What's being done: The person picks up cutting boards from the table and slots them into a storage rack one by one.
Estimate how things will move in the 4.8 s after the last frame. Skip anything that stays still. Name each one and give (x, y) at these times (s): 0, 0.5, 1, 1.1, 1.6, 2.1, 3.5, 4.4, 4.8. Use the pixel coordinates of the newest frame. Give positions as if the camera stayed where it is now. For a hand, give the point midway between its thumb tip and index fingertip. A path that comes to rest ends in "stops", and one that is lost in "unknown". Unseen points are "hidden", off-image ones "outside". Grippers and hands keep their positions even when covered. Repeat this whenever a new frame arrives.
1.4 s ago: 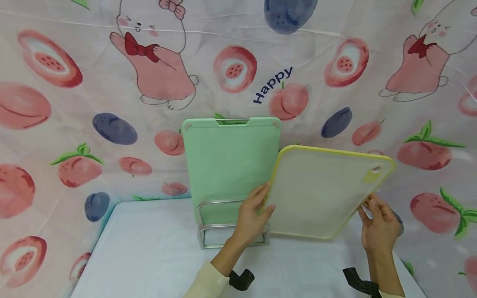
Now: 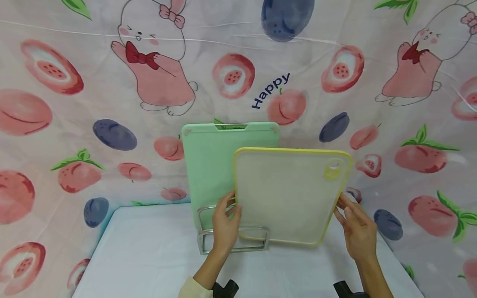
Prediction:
white cutting board with yellow rim: (288, 195) (286, 195) (285, 195) (284, 195) (275, 194) (271, 194) (242, 195) (236, 195) (234, 195)
left hand: (240, 198) (238, 200) (237, 201) (236, 201) (228, 201) (224, 201) (198, 204) (191, 206) (189, 206)
right hand: (344, 202) (335, 205) (332, 212) (330, 212) (323, 209) (318, 209) (292, 206) (284, 203) (283, 203)

